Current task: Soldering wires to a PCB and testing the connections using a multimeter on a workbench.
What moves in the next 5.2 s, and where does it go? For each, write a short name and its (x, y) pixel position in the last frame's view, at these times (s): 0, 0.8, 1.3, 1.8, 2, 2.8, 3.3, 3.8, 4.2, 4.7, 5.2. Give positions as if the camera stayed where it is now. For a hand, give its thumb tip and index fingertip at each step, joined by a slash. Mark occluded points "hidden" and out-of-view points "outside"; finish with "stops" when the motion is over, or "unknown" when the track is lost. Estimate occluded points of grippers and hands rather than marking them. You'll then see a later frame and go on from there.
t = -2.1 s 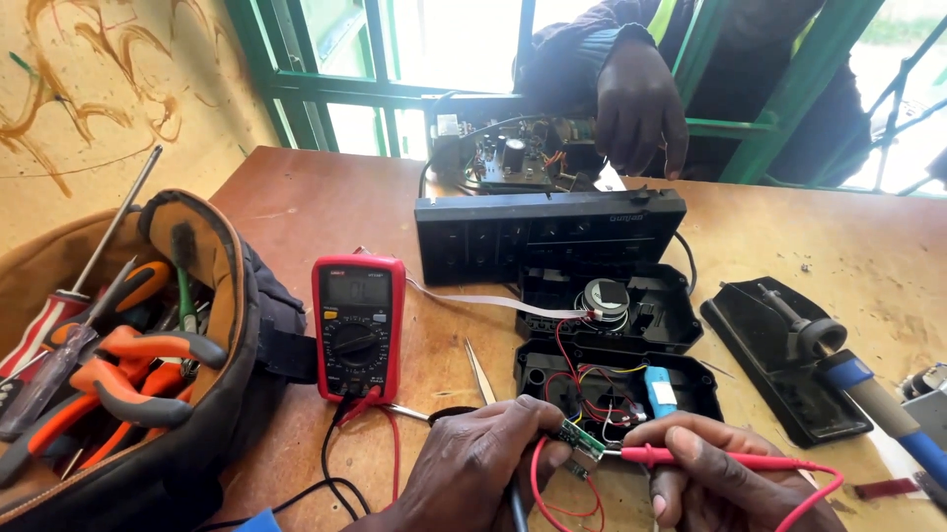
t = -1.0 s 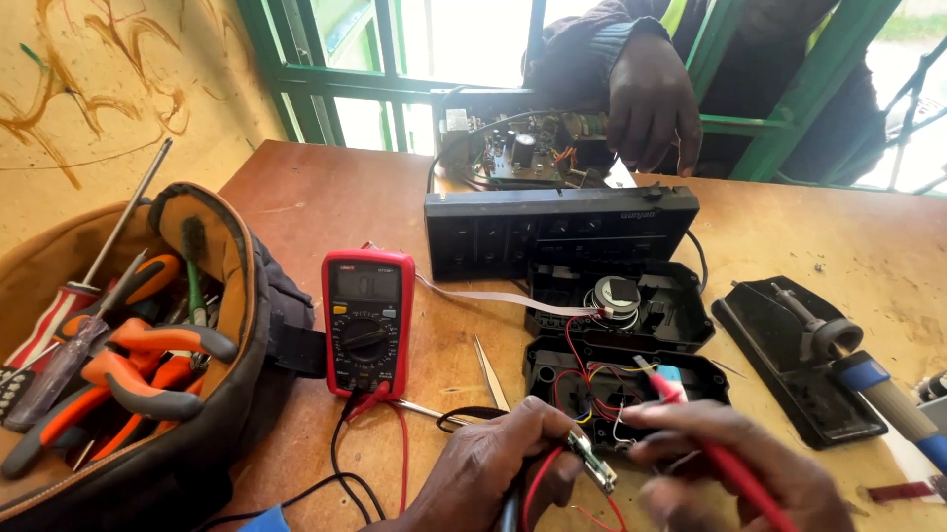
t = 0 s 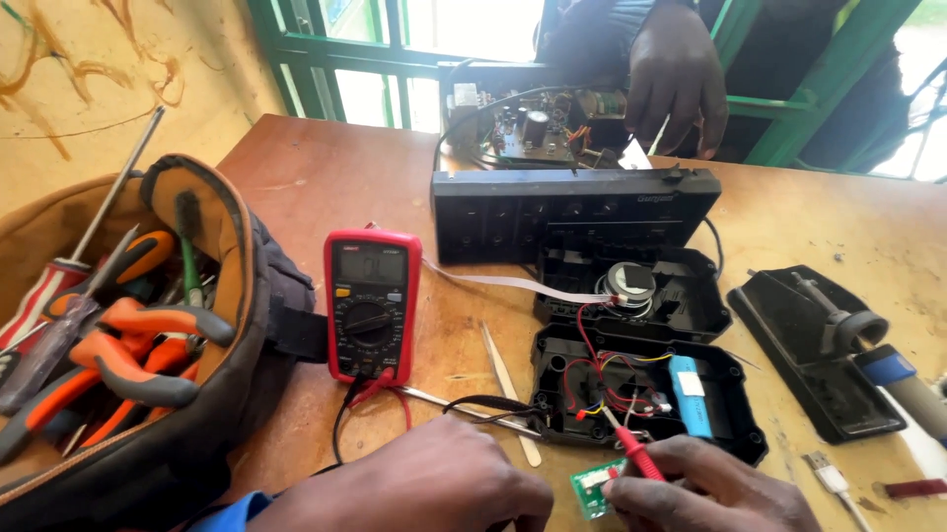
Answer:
small green circuit board: (599, 488) (586, 490) (572, 490) stops
red multimeter probe: (645, 465) (700, 513) (693, 524) (707, 510) (725, 526) (749, 520) (772, 514) (726, 517) outside outside outside
left hand: outside/(520, 524) (562, 528)/(571, 501) (537, 511)/(542, 513) (539, 511)/(543, 510) (539, 518)/(542, 508) (541, 524)/(549, 500) (546, 520)/(543, 499) (540, 522)/(554, 498) (539, 522)/(554, 498) (542, 523)/(551, 501) (546, 529)/(554, 504)
right hand: (609, 508)/(602, 491) (674, 525)/(645, 478) outside/(606, 495) (643, 516)/(622, 476) (661, 517)/(651, 490) (696, 501)/(691, 475) (727, 496)/(720, 463) (665, 498)/(660, 463) (632, 526)/(606, 489) outside/(606, 487) outside/(612, 497)

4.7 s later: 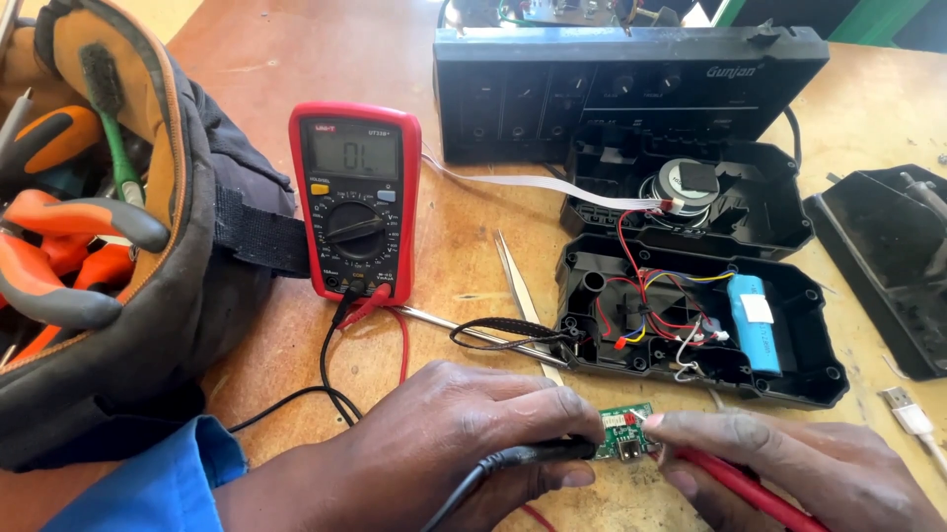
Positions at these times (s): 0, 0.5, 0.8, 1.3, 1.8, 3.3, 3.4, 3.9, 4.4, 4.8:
red multimeter probe: (740, 485) (734, 487) (732, 487) (806, 462) (724, 474) outside outside outside (653, 445) (645, 438)
right hand: (675, 474)/(652, 423) (671, 483)/(657, 434) (672, 486)/(656, 431) (755, 435)/(747, 393) (699, 490)/(687, 438) (910, 341)/(879, 342) (780, 377)/(807, 341) (885, 349)/(805, 279) (675, 495)/(633, 453) (668, 491)/(634, 441)

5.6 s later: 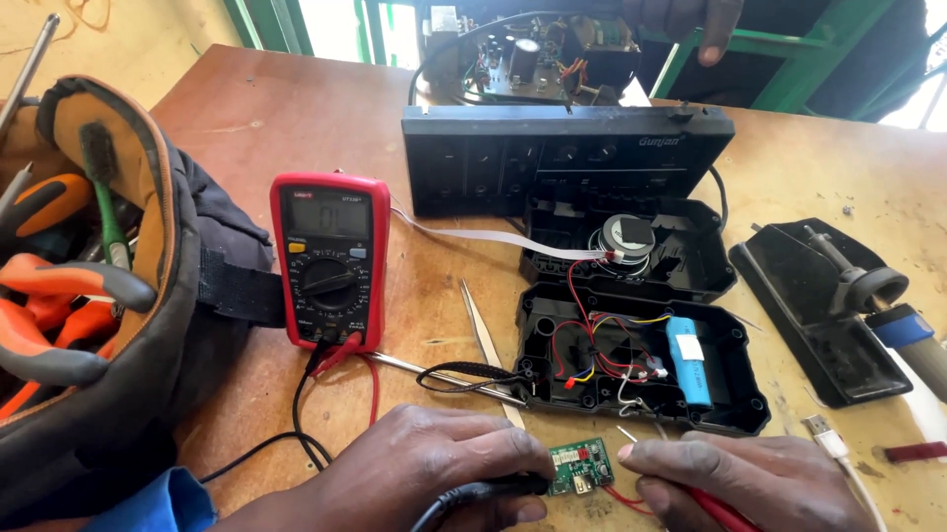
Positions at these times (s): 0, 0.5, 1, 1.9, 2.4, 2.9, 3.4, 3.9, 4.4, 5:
small green circuit board: (579, 467) (581, 470) (563, 471) (619, 423) (631, 426) (629, 434) (633, 432) (632, 458) (632, 468) (611, 481)
red multimeter probe: (710, 504) (655, 508) (597, 452) (791, 409) (722, 392) (719, 392) (721, 400) (731, 396) (745, 412) (770, 441)
black multimeter probe: (500, 486) (503, 490) (491, 485) (536, 448) (565, 453) (565, 467) (569, 468) (548, 479) hidden hidden
left hand: (539, 512)/(548, 477) (538, 513)/(548, 483) (527, 461)/(511, 486) (609, 431)/(581, 415) (624, 438)/(598, 412) (623, 449)/(598, 419) (623, 447)/(597, 418) (612, 446)/(593, 442) (624, 471)/(608, 445) (594, 471)/(576, 469)
right hand: (643, 494)/(623, 455) (633, 518)/(623, 481) (618, 517)/(568, 459) (761, 418)/(694, 378) (715, 385)/(653, 389) (719, 381)/(662, 389) (710, 390)/(655, 404) (726, 382)/(666, 387) unknown

